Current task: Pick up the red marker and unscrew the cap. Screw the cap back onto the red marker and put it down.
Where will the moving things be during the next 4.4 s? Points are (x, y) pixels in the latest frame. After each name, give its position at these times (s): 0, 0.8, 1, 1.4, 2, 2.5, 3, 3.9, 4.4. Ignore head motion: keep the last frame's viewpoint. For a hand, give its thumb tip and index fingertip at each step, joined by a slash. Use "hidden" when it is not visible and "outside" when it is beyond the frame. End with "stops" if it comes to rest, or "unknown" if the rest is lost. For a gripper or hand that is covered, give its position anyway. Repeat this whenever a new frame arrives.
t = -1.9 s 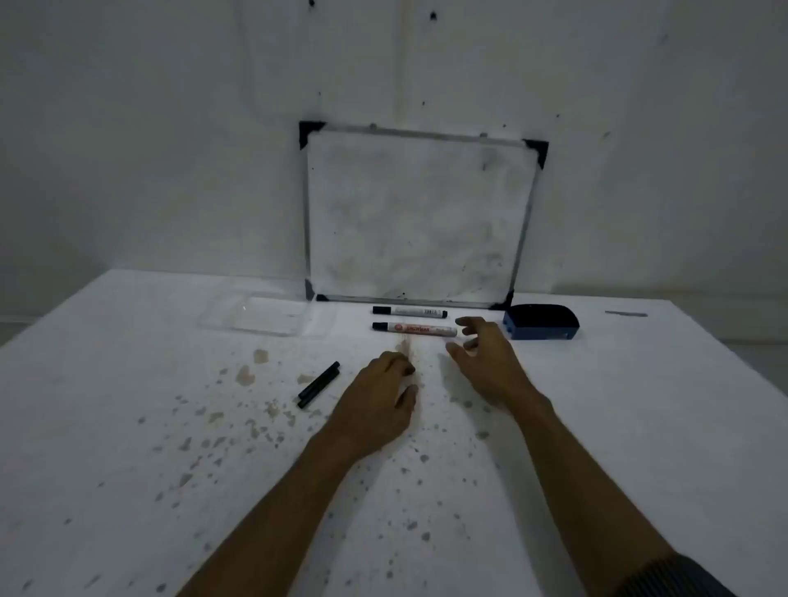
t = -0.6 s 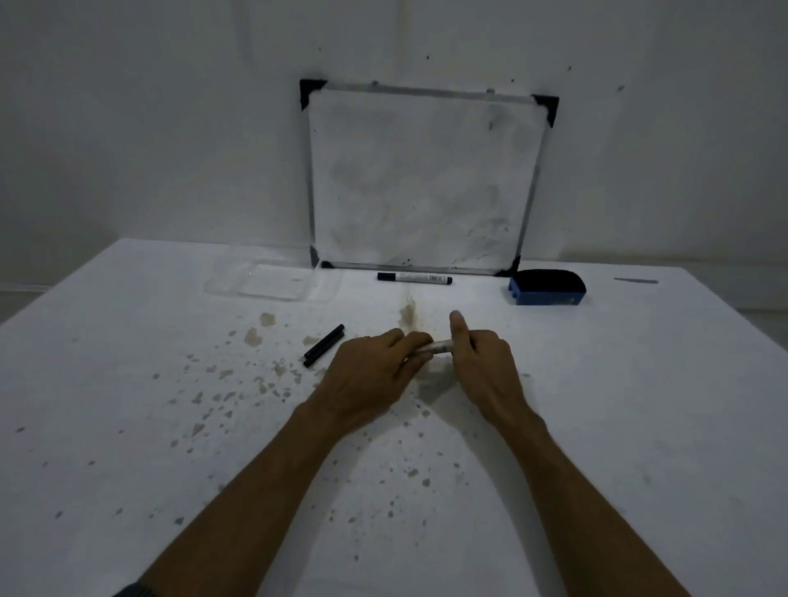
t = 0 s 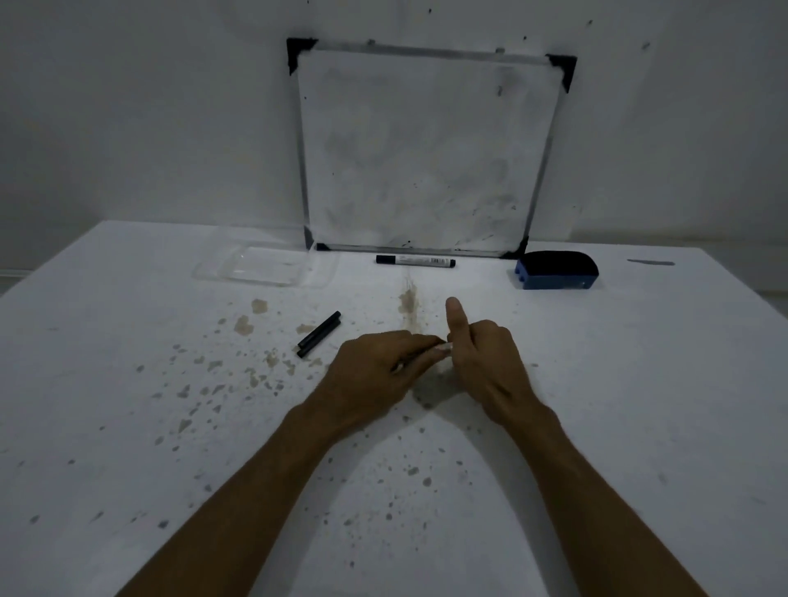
white marker with red label: (427, 352) (426, 348) (429, 352) (398, 352) (398, 326) (378, 328) (413, 303) (430, 313) (465, 308)
small white marker end plug: hidden hidden hidden (535, 324) (461, 320) (432, 339) stops
black and white ink cartridge: hidden hidden hidden hidden hidden hidden hidden (359, 355) (387, 335)
left hand: (437, 350)/(445, 337) (438, 351)/(439, 329) (445, 352)/(448, 332) (414, 346)/(420, 333) (400, 324)/(411, 315) (379, 299)/(394, 295) (383, 301)/(401, 300) (372, 310)/(416, 314) (392, 307)/(426, 318)
right hand: (451, 304)/(460, 363) (453, 308)/(450, 352) (464, 322)/(462, 353) (534, 310)/(527, 332) (462, 307)/(464, 317) (424, 339)/(430, 328) (436, 308)/(431, 296) (412, 315)/(411, 315) (461, 296)/(450, 310)

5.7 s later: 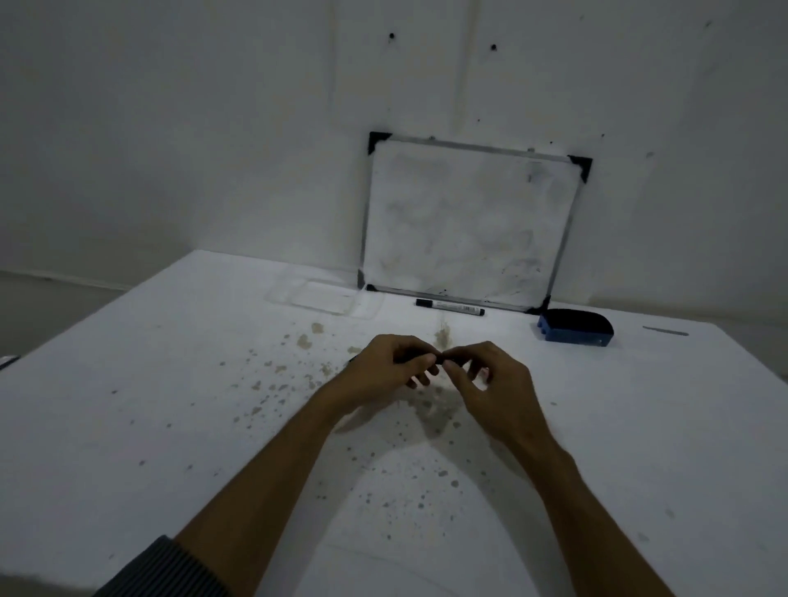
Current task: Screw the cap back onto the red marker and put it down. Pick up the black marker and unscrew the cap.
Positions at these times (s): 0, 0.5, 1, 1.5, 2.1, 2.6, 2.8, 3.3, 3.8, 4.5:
white marker with red label: hidden hidden hidden hidden (490, 375) (495, 353) (463, 366) (376, 352) (320, 334) (329, 329)
black and white ink cartridge: (440, 358) (369, 300) (316, 276) (318, 290) stops
black ink cartridge: (365, 357) (365, 357) (365, 357) (365, 357) (365, 357) (365, 357) (365, 357) (364, 357) (363, 358) (392, 324)
left hand: (431, 354)/(440, 356) (309, 323)/(276, 304) (312, 323)/(277, 305) (309, 321)/(281, 310) (443, 377)/(435, 349) (446, 368)/(437, 328) (453, 379)/(454, 332) (371, 358)/(376, 345) (322, 331)/(327, 333) (329, 330)/(337, 326)
right hand: (447, 365)/(448, 352) (382, 308)/(382, 304) (328, 279)/(333, 274) (355, 263)/(357, 267) (492, 358)/(485, 345) (500, 362)/(504, 360) (465, 368)/(464, 361) (439, 359)/(437, 346) (369, 356)/(366, 347) (401, 326)/(401, 328)

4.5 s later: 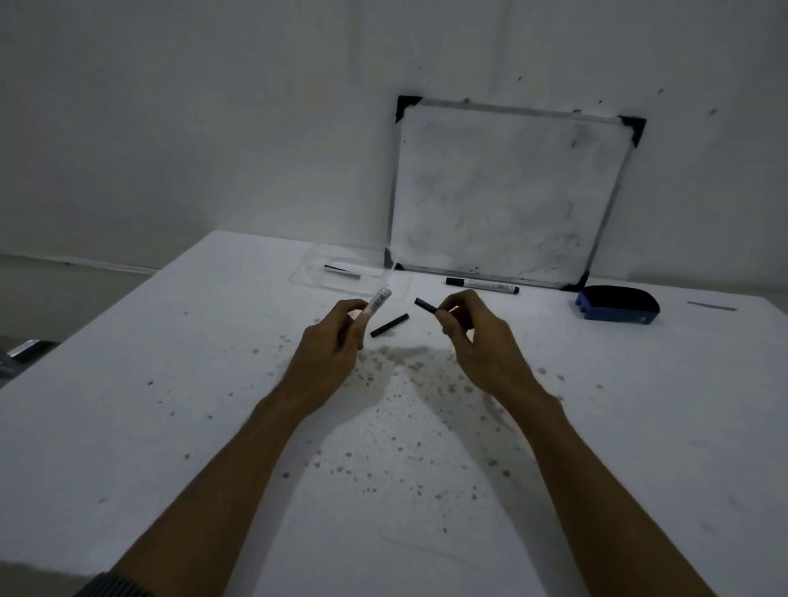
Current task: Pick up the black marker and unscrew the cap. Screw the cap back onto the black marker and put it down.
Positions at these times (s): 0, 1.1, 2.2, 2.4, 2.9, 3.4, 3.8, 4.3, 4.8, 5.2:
white marker with red label: (364, 315) (460, 345) (452, 324) (455, 339) (460, 341) (462, 347) (457, 343) (491, 326) (546, 328) (574, 316)
small white marker end plug: (502, 355) (502, 355) (507, 329) (500, 324) (494, 329) (494, 339) (486, 333) hidden hidden hidden
black ink cartridge: (432, 309) (502, 332) hidden hidden hidden hidden hidden hidden hidden hidden
left hand: (364, 316)/(371, 311) (478, 344)/(479, 327) (462, 322)/(465, 307) (471, 339)/(472, 317) (474, 339)/(475, 322) (473, 339)/(482, 334) (467, 331)/(477, 330) (491, 298)/(499, 309) (519, 292)/(517, 321) (499, 336)/(488, 320)
right hand: (441, 310)/(441, 312) (517, 319)/(520, 313) (513, 330)/(509, 312) (515, 323)/(511, 318) (503, 330)/(499, 317) (499, 338)/(493, 332) (493, 332)/(488, 326) (502, 334)/(515, 330) (552, 340)/(559, 340) (578, 325)/(588, 328)

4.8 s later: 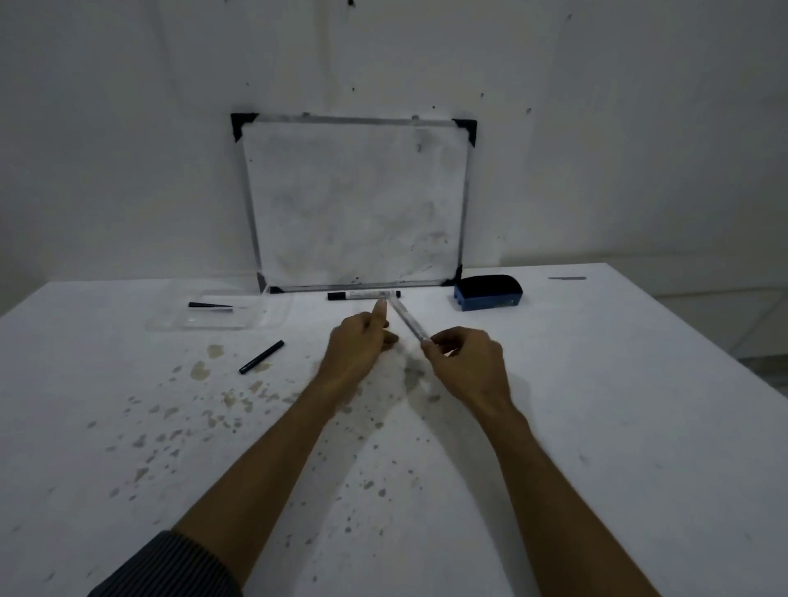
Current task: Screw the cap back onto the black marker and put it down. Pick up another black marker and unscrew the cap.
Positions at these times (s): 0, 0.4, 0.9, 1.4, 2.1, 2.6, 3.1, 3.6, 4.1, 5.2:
white marker with red label: (417, 330) (449, 310) stops
white marker with black label: (363, 294) (363, 294) (363, 294) (363, 294) (358, 312) (362, 329) (342, 349) (377, 320) (385, 329) (401, 320)
left hand: (384, 300)/(392, 327) (380, 345)/(370, 329) (377, 347)/(367, 327) (343, 364)/(324, 335) (340, 348)/(305, 312) (349, 351)/(350, 339) (321, 329)/(335, 335) (339, 331)/(350, 320) (346, 331)/(348, 365) (331, 340)/(330, 321)
right hand: (423, 340)/(433, 339) (452, 319)/(463, 320) (436, 340)/(458, 323) (373, 329)/(378, 306) (361, 310)/(371, 311) (369, 319)/(365, 320) (345, 347)/(349, 341) (378, 316)/(367, 316) (374, 320)/(363, 338) (390, 312)/(379, 324)

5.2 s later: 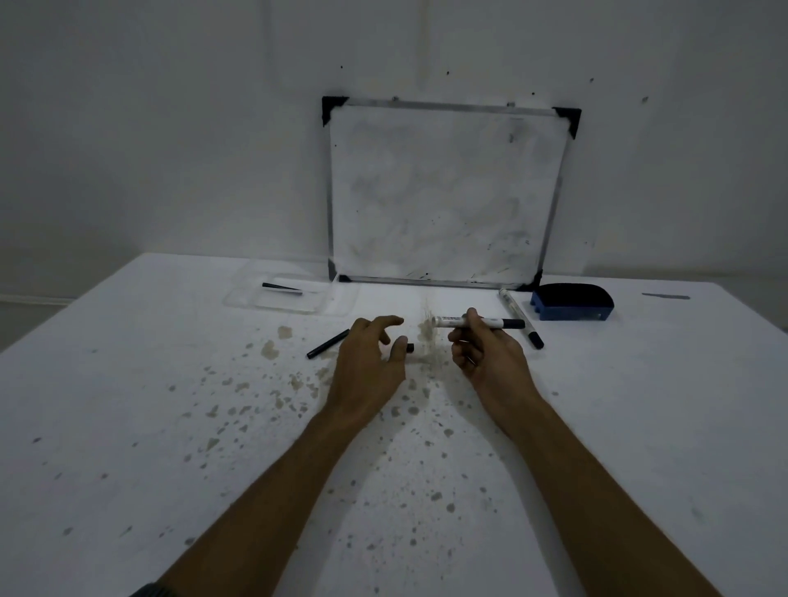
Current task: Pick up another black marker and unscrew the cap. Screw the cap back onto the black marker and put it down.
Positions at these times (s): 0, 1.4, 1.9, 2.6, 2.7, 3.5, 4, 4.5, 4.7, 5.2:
white marker with black label: (478, 322) (445, 328) (488, 332) (453, 357) (447, 354) (456, 364) (456, 364) (456, 364) (456, 364) (452, 358)
black ink cartridge: hidden (385, 357) (428, 349) (402, 342) (395, 332) (290, 266) (306, 282) stops
left hand: (401, 336)/(401, 316) (395, 335)/(432, 332) (417, 345)/(438, 349) (398, 341)/(403, 342) (387, 339)/(389, 338) (282, 267)/(287, 263) (296, 282)/(299, 271) (354, 319)/(356, 312) (399, 359)/(398, 346) (411, 371)/(399, 329)
right hand: (468, 312)/(454, 324) (425, 324)/(423, 329) (480, 320)/(466, 334) (444, 358)/(453, 335) (431, 360)/(437, 338) (366, 333)/(356, 310) (361, 329)/(352, 314) (395, 328)/(375, 306) (455, 345)/(449, 328) (463, 364)/(470, 358)

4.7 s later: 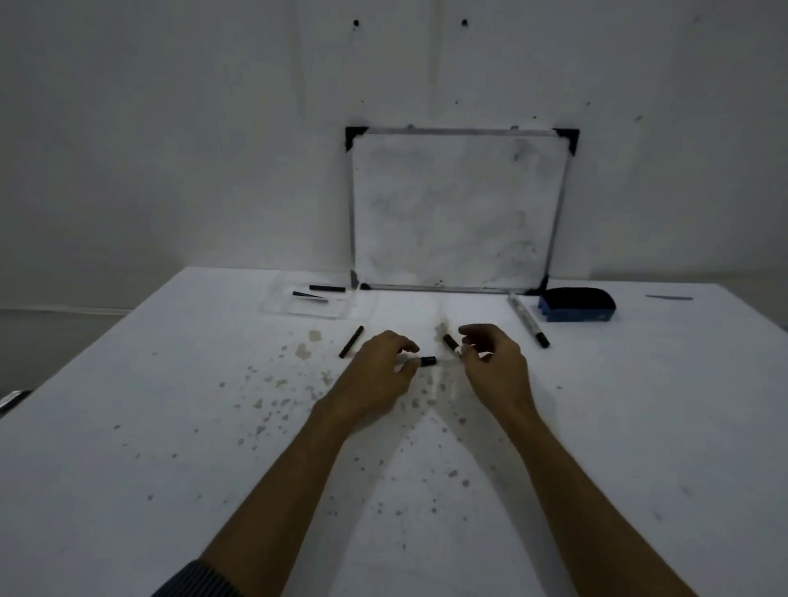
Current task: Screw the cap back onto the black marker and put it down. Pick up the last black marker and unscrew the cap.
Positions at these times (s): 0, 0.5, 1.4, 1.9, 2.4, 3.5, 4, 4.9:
white marker with black label: (465, 356) (464, 356) (326, 335) (314, 350) (354, 353) (417, 360) (417, 359) (417, 368)
small black marker end plug: (427, 361) (427, 361) (427, 361) (427, 361) (427, 361) (427, 361) (427, 361) (487, 398)
black ink cartridge: (351, 342) (351, 342) (351, 342) (357, 343) (408, 335) (466, 335) (465, 335) hidden
left hand: (416, 358)/(416, 346) (428, 368)/(416, 331) (333, 329)/(333, 318) (325, 342)/(325, 332) (365, 342)/(370, 337) (428, 354)/(432, 342) (427, 352)/(433, 343) (430, 356)/(432, 352)
right hand: (466, 345)/(461, 329) (474, 361)/(480, 356) (392, 352)/(394, 342) (342, 333)/(370, 338) (399, 326)/(403, 319) (474, 327)/(487, 318) (473, 330)/(484, 322) (456, 405)/(483, 393)

